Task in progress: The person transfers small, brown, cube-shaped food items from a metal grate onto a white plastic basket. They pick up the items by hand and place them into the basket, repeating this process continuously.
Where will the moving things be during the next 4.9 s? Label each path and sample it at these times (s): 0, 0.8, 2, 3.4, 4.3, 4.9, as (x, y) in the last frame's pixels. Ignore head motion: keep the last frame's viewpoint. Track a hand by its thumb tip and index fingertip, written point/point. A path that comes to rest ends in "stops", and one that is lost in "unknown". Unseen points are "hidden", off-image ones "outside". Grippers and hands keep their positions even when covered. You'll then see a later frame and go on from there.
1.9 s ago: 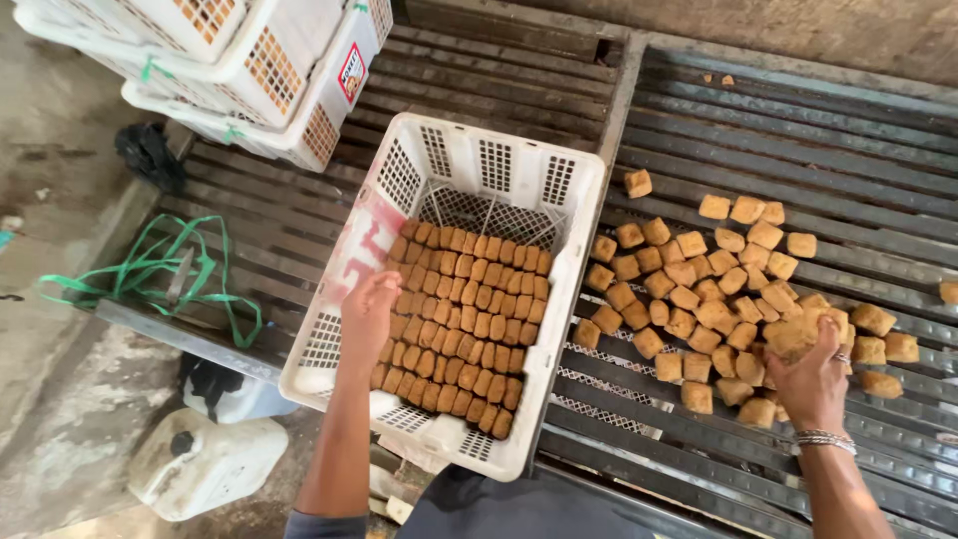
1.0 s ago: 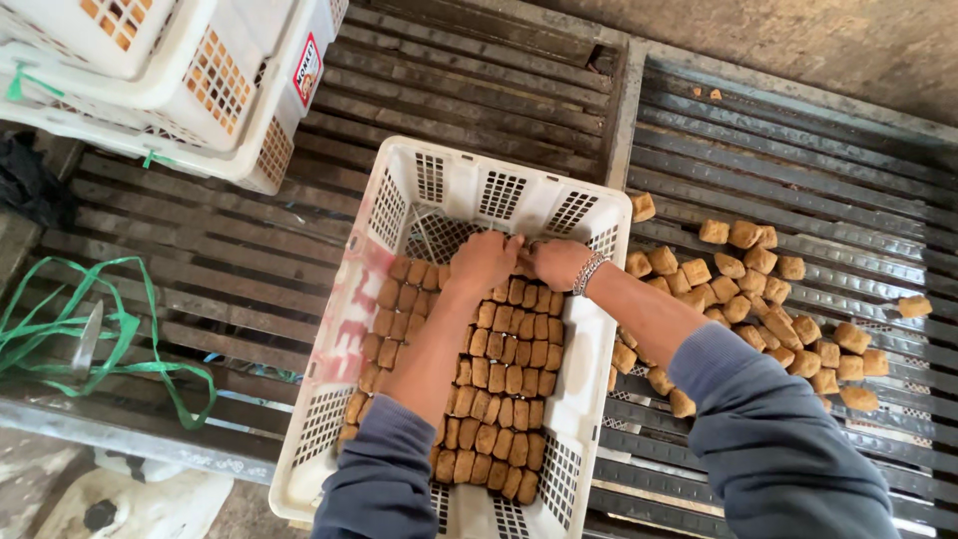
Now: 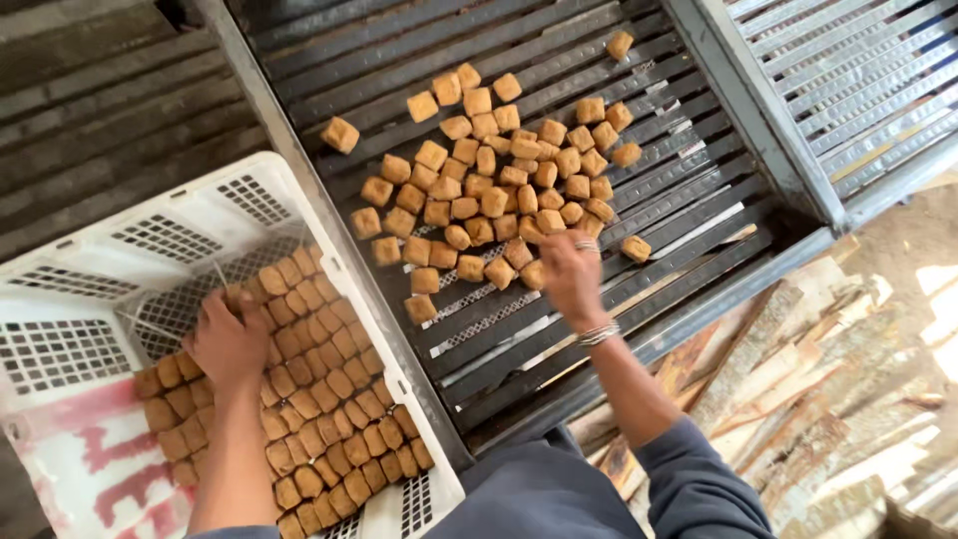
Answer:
bunch of fried tofu cubes: (551, 247) (545, 261) (477, 265) (411, 243) (128, 354) (135, 352)
left hand: (245, 296)/(225, 291) (245, 297)/(223, 289) (243, 300)/(220, 290) (163, 343)/(148, 335) (54, 323)/(73, 334) (115, 321)/(124, 335)
right hand: (538, 256)/(538, 244) (527, 274)/(547, 256) (480, 289)/(478, 264) (424, 279)/(415, 233) (173, 329)/(172, 330) (124, 356)/(126, 345)

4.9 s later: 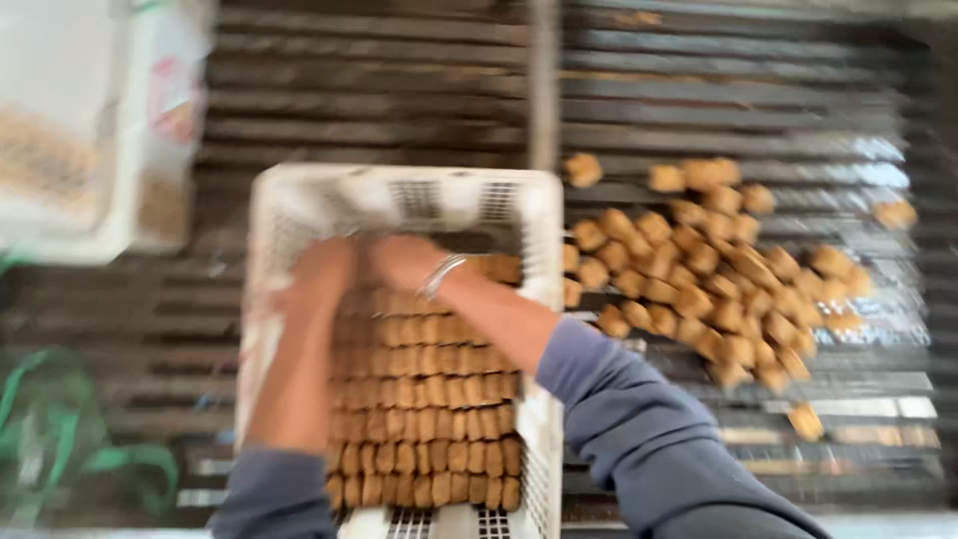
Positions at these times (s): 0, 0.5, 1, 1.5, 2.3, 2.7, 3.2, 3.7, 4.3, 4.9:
bunch of fried tofu cubes: (359, 266) (395, 264) (347, 262) stops
bunch of fried tofu cubes: hidden hidden (803, 366) (795, 364) (746, 373) (723, 339) (706, 330) (692, 340) (694, 323) (437, 229)
left hand: (358, 234)/(351, 245) (423, 257)/(404, 260) (342, 286)/(331, 275) (280, 318)/(277, 308) (292, 320)/(286, 310) (294, 318)/(287, 307) (309, 319)/(299, 306) (315, 315)/(302, 303) (322, 316)/(304, 303) (384, 253)/(386, 241)
right hand: (367, 273)/(366, 262) (754, 332)/(752, 320) (797, 371)/(816, 367) (776, 369)/(812, 365) (727, 391)/(766, 370) (704, 357)/(731, 334) (682, 344)/(724, 327) (663, 357)/(720, 345) (660, 348)/(704, 310) (458, 258)/(434, 240)

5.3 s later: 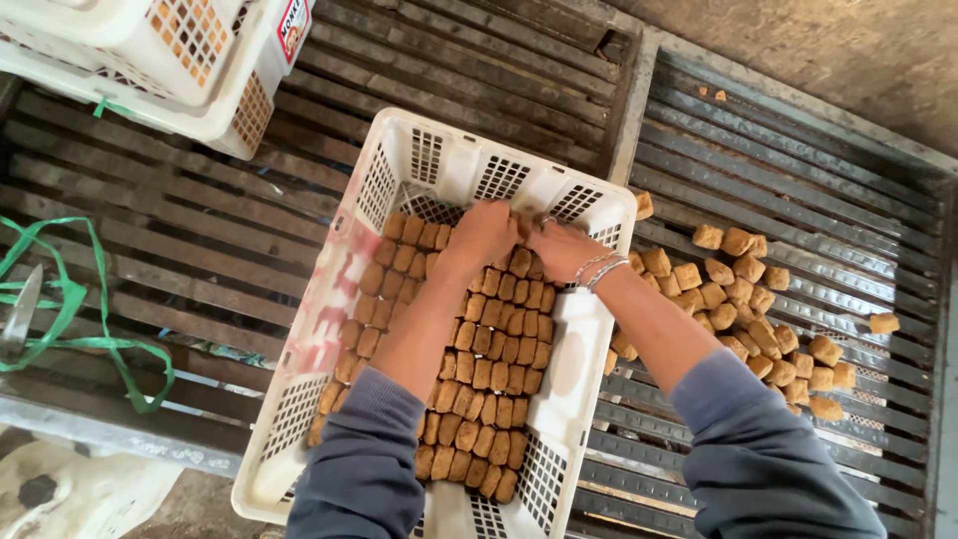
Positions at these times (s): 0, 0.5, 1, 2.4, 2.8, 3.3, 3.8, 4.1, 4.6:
bunch of fried tofu cubes: hidden hidden hidden (831, 377) (791, 391) (795, 405) (782, 381) (796, 385) (793, 374)
left hand: (511, 220)/(505, 223) (504, 223)/(507, 214) (507, 224)/(507, 208) (513, 222)/(510, 204) (518, 224)/(515, 205) stops
right hand: (552, 262)/(529, 230) (638, 226)/(634, 196) (820, 390)/(826, 382) (814, 386)/(839, 379) (776, 396)/(802, 393) (771, 397)/(808, 401) (755, 381)/(805, 386) (764, 385)/(816, 385) (757, 369)/(825, 374)

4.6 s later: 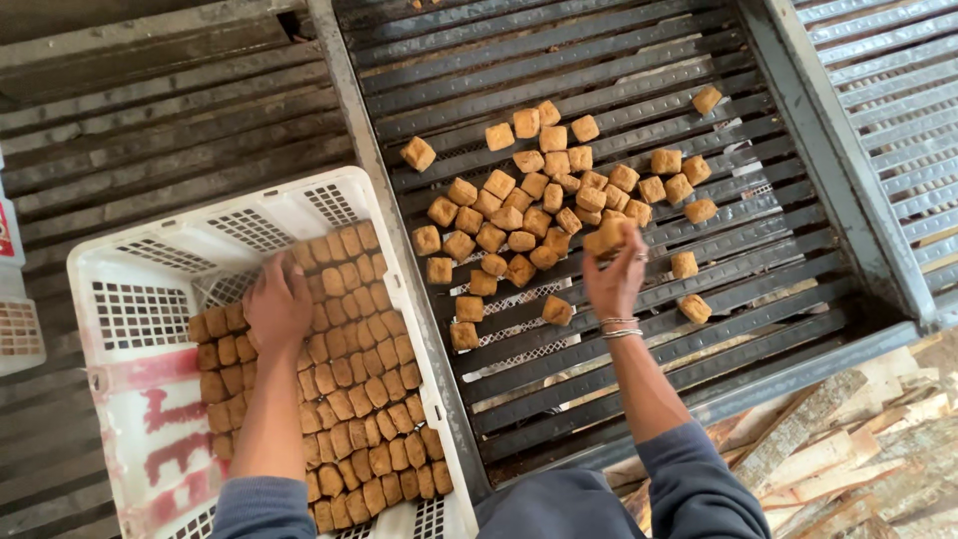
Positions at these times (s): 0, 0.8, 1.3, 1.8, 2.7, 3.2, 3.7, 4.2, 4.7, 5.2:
bunch of fried tofu cubes: (609, 235) (606, 178) (616, 185) (574, 179) (437, 292) (159, 299) (213, 284) (235, 284) (225, 291) (225, 291)
left hand: (295, 272)/(282, 252) (294, 272)/(281, 257) (306, 283)/(294, 265) (331, 300)/(335, 282) (360, 355)/(374, 315) (78, 357)/(104, 338) (163, 274)/(178, 285) (193, 294)/(189, 288) (304, 410)/(308, 392) (345, 459)/(349, 448)
right hand: (587, 248)/(626, 220) (585, 205)/(624, 152) (585, 221)/(628, 174) (538, 217)/(632, 176) (406, 348)/(463, 278) (205, 321)/(136, 296) (233, 288)/(216, 287) (238, 291)/(214, 279) (390, 517)/(363, 515) (406, 518)/(405, 501)

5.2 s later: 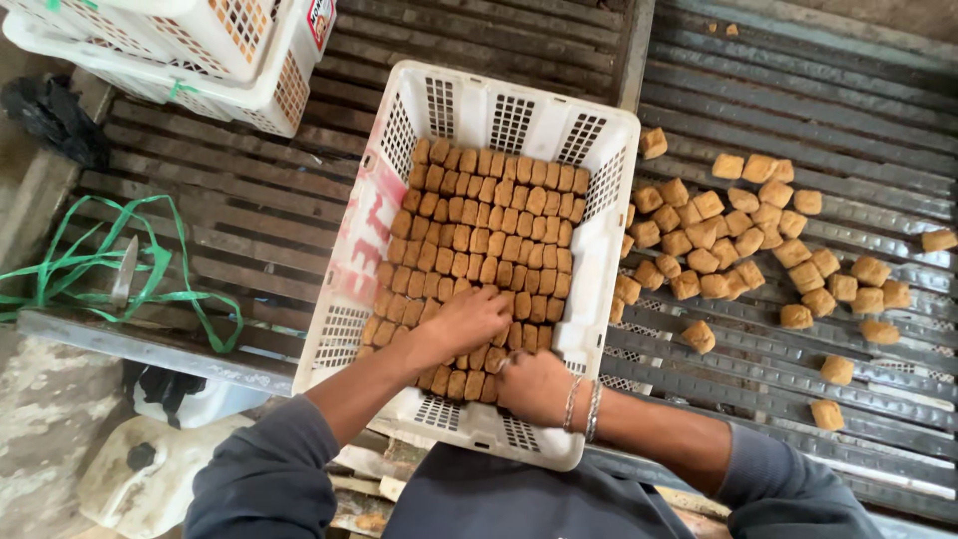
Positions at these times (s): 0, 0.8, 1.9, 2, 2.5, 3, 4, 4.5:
bunch of fried tofu cubes: hidden hidden (683, 291) (687, 297) (634, 293) (605, 307) (785, 265) (710, 265)
left hand: (491, 326)/(497, 320) (532, 207)/(541, 189) (380, 195)/(360, 167) (372, 209)/(351, 184) (375, 216)/(357, 197) (377, 213)/(358, 193) (372, 217)/(351, 206) (373, 215)/(353, 207)
right hand: (519, 397)/(520, 386) (534, 285)/(535, 288) (689, 301)/(704, 283) (689, 305)/(704, 287) (638, 310)/(641, 283) (618, 320)/(626, 296) (781, 273)/(832, 243) (701, 277)/(756, 247)

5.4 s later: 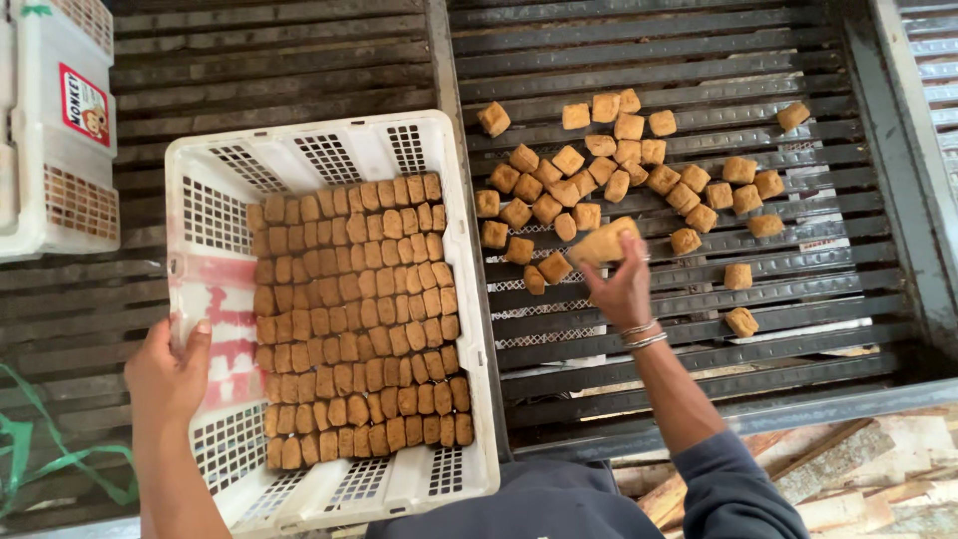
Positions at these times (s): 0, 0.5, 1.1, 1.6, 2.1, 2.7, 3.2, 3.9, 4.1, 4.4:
bunch of fried tofu cubes: (603, 243) (570, 235) (410, 424) (394, 430) (428, 442) stops
bunch of fried tofu cubes: hidden hidden hidden hidden (527, 282) (584, 216) (546, 246) (518, 245) (538, 234) (515, 206)
left hand: (203, 325)/(181, 318) (199, 335)/(171, 318) (360, 457)/(363, 457) (366, 468)/(373, 451) (382, 458)/(378, 438) (382, 454)/(378, 435) stops
right hand: (580, 262)/(616, 231) (533, 278)/(580, 225) (435, 460)/(373, 455) (392, 459)/(387, 446) (523, 288)/(538, 284) (591, 231)/(591, 212) (551, 263)/(555, 242) (520, 272)/(526, 244) (522, 254)/(541, 226) (504, 231)/(516, 198)

